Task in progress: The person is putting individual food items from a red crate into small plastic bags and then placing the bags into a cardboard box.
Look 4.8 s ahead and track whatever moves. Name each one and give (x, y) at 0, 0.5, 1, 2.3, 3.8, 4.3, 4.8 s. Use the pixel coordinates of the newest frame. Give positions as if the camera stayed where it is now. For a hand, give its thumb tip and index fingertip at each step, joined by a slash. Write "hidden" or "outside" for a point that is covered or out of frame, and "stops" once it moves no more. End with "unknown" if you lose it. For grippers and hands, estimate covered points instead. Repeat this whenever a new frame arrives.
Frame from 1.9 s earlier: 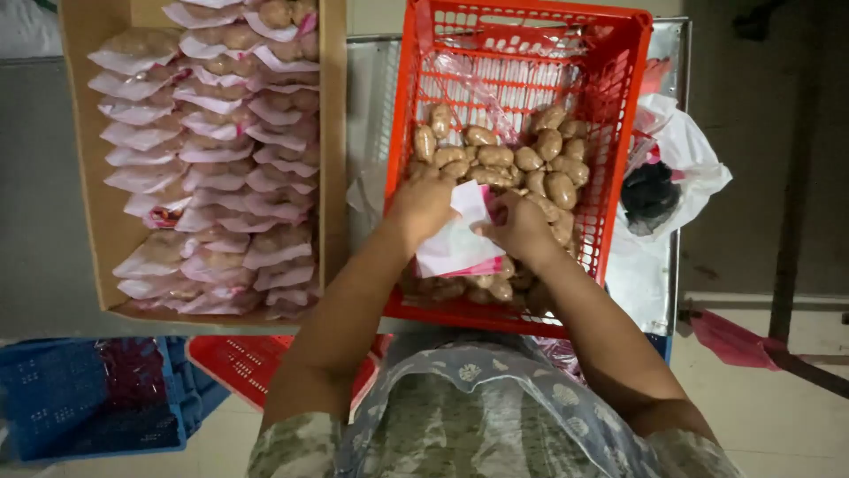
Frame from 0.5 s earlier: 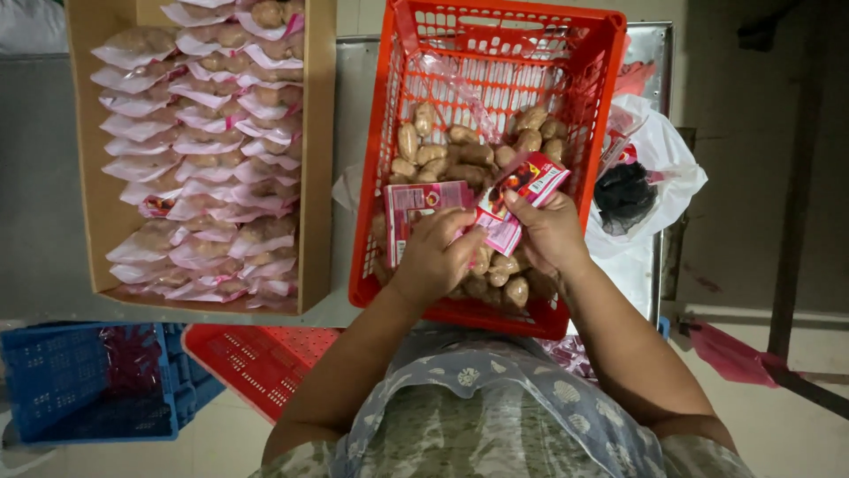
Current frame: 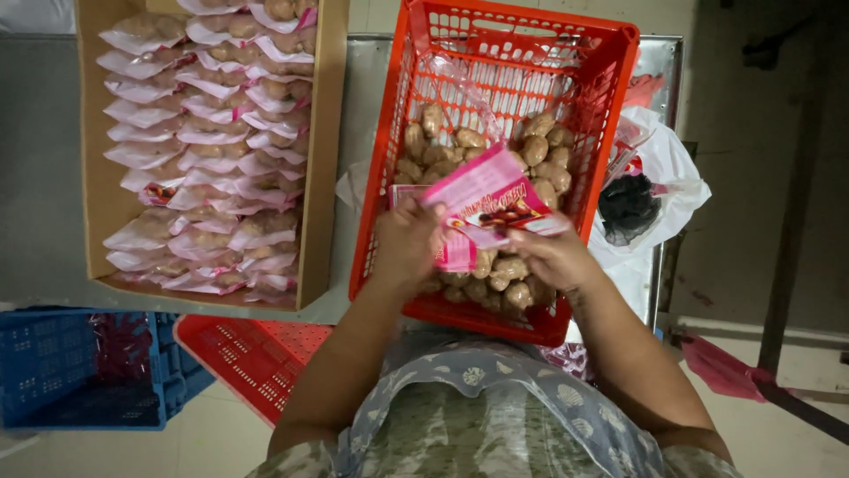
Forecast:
pink printed plastic bag: (488, 199) (527, 154) (595, 96) (645, 109) (682, 280) (674, 241) (608, 183)
string of brown sausages: hidden hidden hidden hidden (553, 187) (523, 80) (524, 119)
left hand: (445, 211)/(435, 216) (529, 110)/(525, 126) (581, 96)/(566, 96) (609, 91)/(622, 84) (550, 209)/(562, 205) (530, 97)/(535, 56) (497, 135)/(519, 73)
right hand: (505, 233)/(511, 220) (522, 151)/(521, 155) (579, 104)/(585, 84) (654, 122)/(648, 75) (716, 269)/(715, 257) (715, 226)/(711, 214) (641, 153)/(640, 135)

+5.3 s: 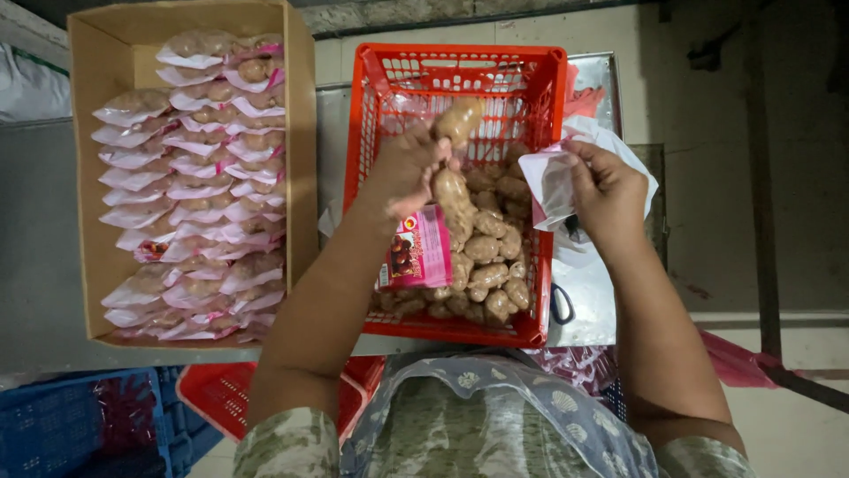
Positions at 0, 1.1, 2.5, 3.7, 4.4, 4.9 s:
pink printed plastic bag: (552, 186) (553, 195) (508, 194) (474, 177) (470, 185) (521, 175)
string of brown sausages: (451, 166) (411, 192) (490, 210) (476, 174) (473, 183) (525, 176)
left hand: (452, 142)/(442, 132) (416, 141)/(428, 153) (487, 231)/(496, 194) (462, 204)/(472, 186) (466, 195)/(450, 185) (449, 162)/(448, 140)
right hand: (574, 158)/(568, 144) (580, 170)/(575, 154) (510, 178)/(499, 169) (445, 194)/(446, 167) (455, 194)/(473, 205) (532, 187)/(522, 195)

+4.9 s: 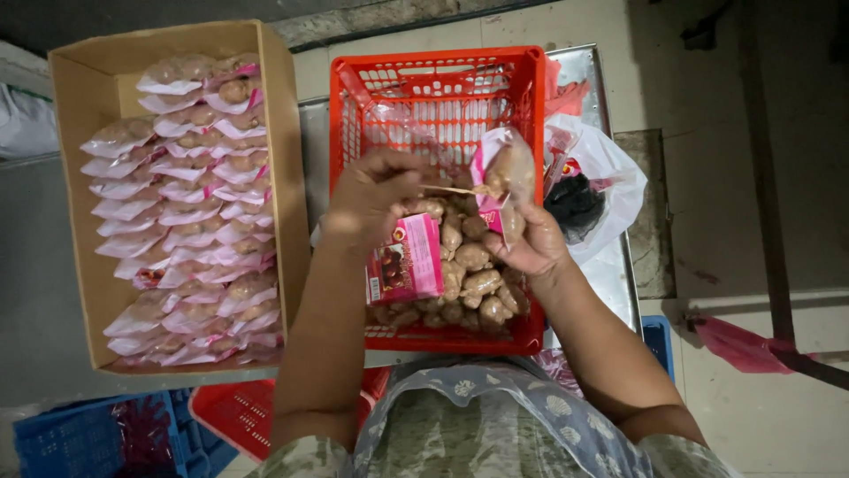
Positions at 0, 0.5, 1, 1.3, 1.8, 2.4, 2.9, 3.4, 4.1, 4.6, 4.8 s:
pink printed plastic bag: (504, 183) (504, 188) (493, 196) (494, 199) (494, 201) (499, 197) (482, 198) (475, 198) (568, 184) (537, 180) (524, 177)
string of brown sausages: (508, 183) (509, 188) (497, 197) (500, 198) (498, 200) (504, 196) (487, 197) (482, 200) (577, 184) (547, 184) (534, 179)
single brown sausage: hidden hidden hidden hidden hidden hidden hidden hidden hidden (406, 107) (474, 112)
left hand: (427, 177)/(424, 155) (480, 215)/(466, 175) (473, 197)/(473, 180) (475, 236)/(486, 180) (478, 255)/(467, 234) (453, 221)/(458, 203) (450, 194)/(456, 171) (442, 156)/(443, 151) (395, 163)/(391, 157) (436, 120)/(410, 95) (495, 135)/(484, 124)
right hand: (516, 195)/(507, 203) (510, 194)/(516, 206) (495, 201)/(494, 207) (517, 194)/(487, 207) (521, 200)/(479, 212) (528, 198)/(493, 205) (484, 212)/(486, 218) (513, 169)/(464, 203) (596, 186)/(570, 178) (569, 182)/(534, 177) (555, 179)/(524, 180)

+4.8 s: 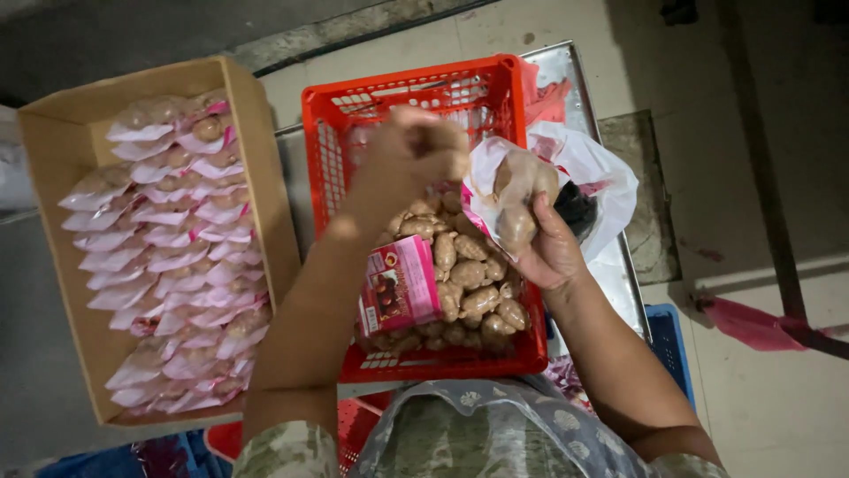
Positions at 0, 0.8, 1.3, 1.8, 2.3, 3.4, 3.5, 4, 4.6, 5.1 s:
pink printed plastic bag: (509, 193) (511, 210) (506, 219) (494, 230) (489, 244) (419, 261) (398, 265) (205, 206) (46, 158) (69, 174)
string of brown sausages: (520, 194) (514, 199) (510, 201) (502, 211) (495, 219) (447, 243) (429, 245) (244, 196) (71, 151) (96, 166)
single brown sausage: (447, 143) (481, 228) (483, 231) (476, 240) (477, 252) hidden hidden hidden hidden hidden
left hand: (471, 166)/(458, 155) (477, 223)/(470, 225) (464, 210)/(470, 190) (456, 211)/(450, 182) (463, 230)/(480, 196) (424, 240)/(387, 221) (394, 242)/(387, 240) (170, 289)/(174, 291) (9, 162)/(12, 156) (94, 194)/(96, 187)
right hand: (541, 193)/(511, 194) (498, 215)/(502, 210) (513, 217)/(509, 216) (505, 225)/(501, 216) (504, 217)/(476, 198) (451, 249)/(435, 230) (438, 260)/(416, 245) (404, 266)/(402, 248) (543, 290)/(543, 265) (520, 273)/(518, 251)

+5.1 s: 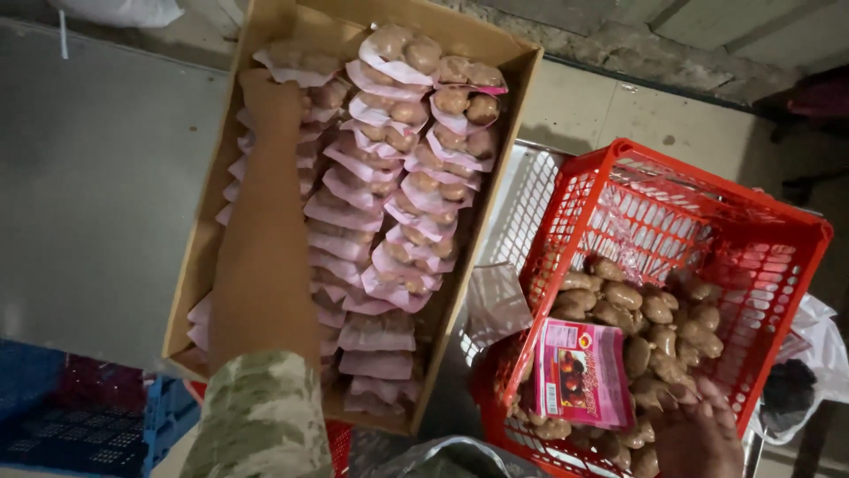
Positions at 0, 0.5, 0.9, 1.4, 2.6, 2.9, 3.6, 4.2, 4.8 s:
pink printed plastic bag: (300, 64) (309, 67) (317, 71) stops
pink printed plastic bag: hidden (574, 352) (574, 352) (567, 347) (582, 346) (588, 356) (587, 348) (586, 357) (590, 382)
left hand: (285, 89)/(292, 83) (479, 254)/(477, 241) (579, 384)/(589, 354) (581, 397)/(586, 384) (576, 377)/(572, 361) (574, 372)/(573, 363) (586, 401)/(584, 389) (593, 393)/(574, 361) (607, 406)/(588, 388)
right hand: (704, 407)/(703, 382) (638, 373)/(645, 363) (605, 371)/(618, 369) (598, 364)/(598, 356) (593, 357)/(597, 365) (619, 355)/(611, 352) (592, 362)/(593, 370) (591, 385)/(601, 380) (630, 395)/(643, 393)

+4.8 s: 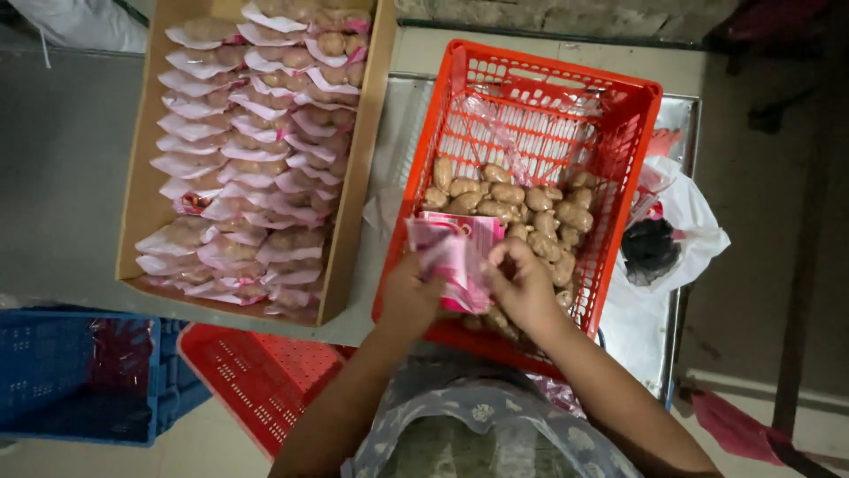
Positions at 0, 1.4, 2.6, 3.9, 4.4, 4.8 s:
pink printed plastic bag: (444, 255) (542, 285) (643, 342) (612, 330) (595, 300) (587, 248)
white-backed plastic bag: hidden (524, 265) (497, 144) (541, 143) stops
string of brown sausages: hidden hidden hidden (580, 178) (501, 127) (464, 218)
left hand: (449, 266)/(441, 258) (517, 282)/(524, 261) (484, 124)/(478, 101) (579, 185)/(594, 135) (526, 127)/(535, 117) (493, 207)/(484, 232)
right hand: (483, 264)/(491, 259) (576, 304)/(567, 286) (697, 360)/(705, 343) (653, 328)/(651, 308) (628, 276)/(629, 259) (617, 222)/(616, 204)

